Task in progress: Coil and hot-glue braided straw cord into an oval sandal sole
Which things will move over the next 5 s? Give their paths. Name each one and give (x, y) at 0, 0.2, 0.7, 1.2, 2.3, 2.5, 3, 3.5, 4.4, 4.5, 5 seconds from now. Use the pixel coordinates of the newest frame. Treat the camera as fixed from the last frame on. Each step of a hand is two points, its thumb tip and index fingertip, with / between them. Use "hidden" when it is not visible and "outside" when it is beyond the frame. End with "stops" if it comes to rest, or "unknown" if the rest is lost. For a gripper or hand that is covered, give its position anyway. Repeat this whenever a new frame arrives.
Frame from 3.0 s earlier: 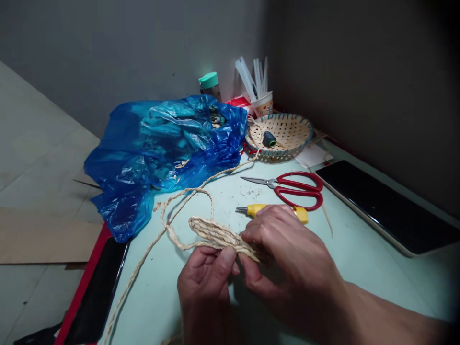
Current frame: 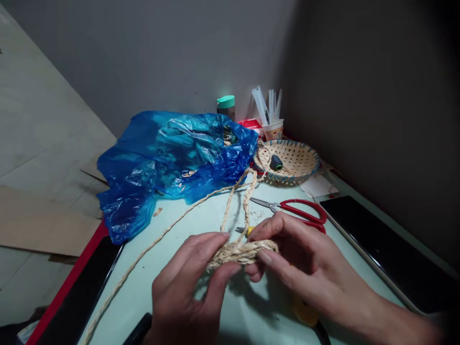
coiled braided straw sole with trailing cord: (241, 252) (238, 254) (254, 270) (247, 263) (243, 258) (242, 260) (247, 266) (242, 264) (246, 292) (246, 290) (242, 262)
left hand: (232, 254)/(230, 241) (230, 254)/(233, 247) (239, 265)/(246, 258) (235, 260)/(238, 253) (212, 232)/(237, 245) (231, 251)/(246, 250) (239, 264)/(244, 258) (239, 265)/(239, 248) (217, 237)/(205, 276) (218, 238)/(206, 278) (235, 260)/(240, 260)
right hand: (258, 250)/(261, 253) (256, 249)/(256, 255) (254, 241)/(256, 246) (260, 244)/(261, 255) (250, 265)/(255, 245) (252, 264)/(256, 244) (250, 279)/(258, 256) (254, 270)/(253, 248) (256, 266)/(250, 242) (255, 266)/(250, 244) (254, 256)/(253, 244)

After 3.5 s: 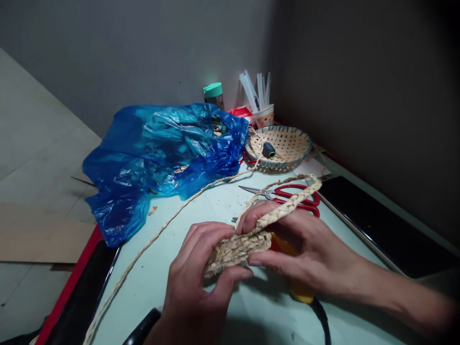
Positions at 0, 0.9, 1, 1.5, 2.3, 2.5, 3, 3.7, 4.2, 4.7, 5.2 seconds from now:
coiled braided straw sole with trailing cord: (236, 253) (242, 280) (242, 278) (237, 251) (232, 253) (231, 252) (236, 265) (231, 283) (225, 286) (245, 286) (260, 289)
left hand: (235, 255)/(233, 238) (211, 230)/(202, 269) (212, 230)/(203, 271) (230, 250)/(235, 250) (216, 263)/(232, 260) (213, 261)/(226, 261) (228, 264)/(230, 250) (240, 280)/(241, 263) (240, 283)/(240, 266) (248, 280)/(252, 276) (251, 273)/(249, 277)
right hand: (249, 258)/(246, 237) (249, 253)/(243, 230) (249, 253)/(243, 233) (248, 244)/(246, 233) (254, 251)/(251, 240) (266, 243)/(271, 248) (274, 250)/(255, 235) (254, 284)/(256, 284) (256, 280)/(279, 308) (290, 299)/(284, 304) (290, 292)/(285, 296)

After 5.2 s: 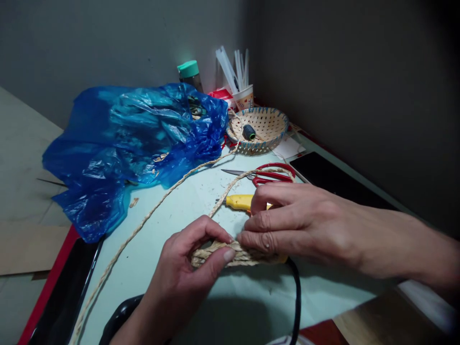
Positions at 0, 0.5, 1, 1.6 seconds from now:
coiled braided straw sole with trailing cord: (237, 256) (233, 250) (212, 231) (223, 235)
left hand: (230, 244)/(228, 248) (222, 241)/(220, 244) (198, 231)/(201, 236) (205, 237)/(218, 255)
right hand: (259, 251)/(260, 258) (267, 227)/(244, 231) (279, 188)/(272, 171) (170, 174)/(179, 178)

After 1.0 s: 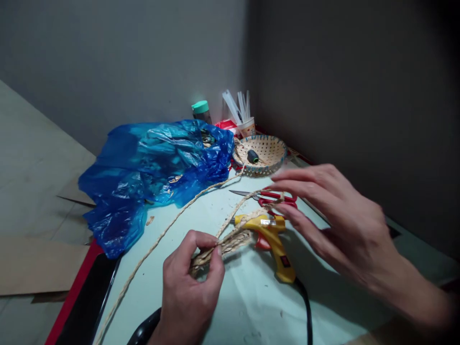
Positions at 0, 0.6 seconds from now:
coiled braided straw sole with trailing cord: (225, 248) (236, 249)
left hand: (212, 248)/(216, 252) (220, 252)/(232, 268)
right hand: (279, 211)/(273, 198) (198, 200)/(202, 202)

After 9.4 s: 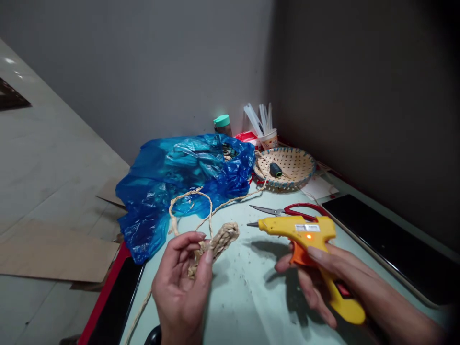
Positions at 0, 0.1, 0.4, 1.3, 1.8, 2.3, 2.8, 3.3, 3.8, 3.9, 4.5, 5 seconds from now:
coiled braided straw sole with trailing cord: (216, 247) (220, 250) (229, 257) (247, 268) (249, 271) (246, 268) (272, 305) (261, 288) (267, 292) (268, 291) stops
yellow hot glue gun: (310, 243) (304, 249) (304, 252) (306, 264) stops
left hand: (202, 246)/(196, 237) (206, 248)/(200, 239) (212, 253)/(207, 244) (234, 264)/(228, 255) (239, 269)/(234, 261) (239, 262)/(235, 256) (257, 298)/(259, 281) (251, 282)/(237, 265) (250, 291)/(255, 283) (250, 289)/(258, 284) (254, 284)/(266, 283) (253, 284)/(267, 287)
right hand: (302, 241)/(280, 268) (297, 244)/(279, 270) (291, 246)/(302, 278) (275, 261)/(278, 264) (279, 267)/(282, 267) (271, 258)/(280, 263) (230, 247)/(240, 268) (243, 252)/(248, 257) (294, 273)/(297, 285) (296, 272)/(299, 287) (295, 286)/(301, 287) (290, 282)/(290, 274)

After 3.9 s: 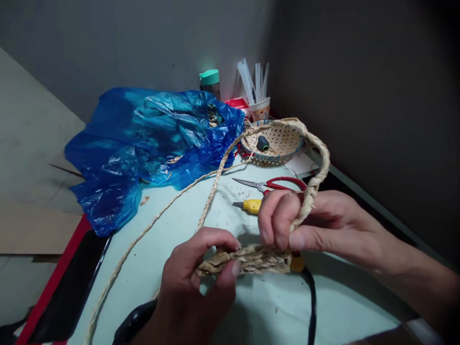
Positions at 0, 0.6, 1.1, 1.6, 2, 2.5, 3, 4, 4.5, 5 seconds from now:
coiled braided straw sole with trailing cord: (247, 261) (246, 258) (245, 258) (244, 256) (238, 254) (235, 247) (239, 244) (243, 258) (274, 289) (286, 291)
left hand: (227, 258)/(236, 253) (232, 253)/(245, 252) (230, 253)/(246, 257) (228, 253)/(240, 254) (227, 250)/(231, 250) (233, 241)/(227, 240) (227, 239)/(230, 240) (244, 254)/(247, 249) (188, 205)/(181, 207) (240, 237)/(227, 262)
right hand: (283, 242)/(285, 257) (279, 255)/(284, 256) (273, 251)/(273, 243) (268, 235)/(276, 241) (265, 236)/(274, 243) (267, 267)/(268, 231) (261, 261)/(271, 224) (264, 274)/(266, 233) (306, 271)/(285, 220) (308, 251)/(274, 220)

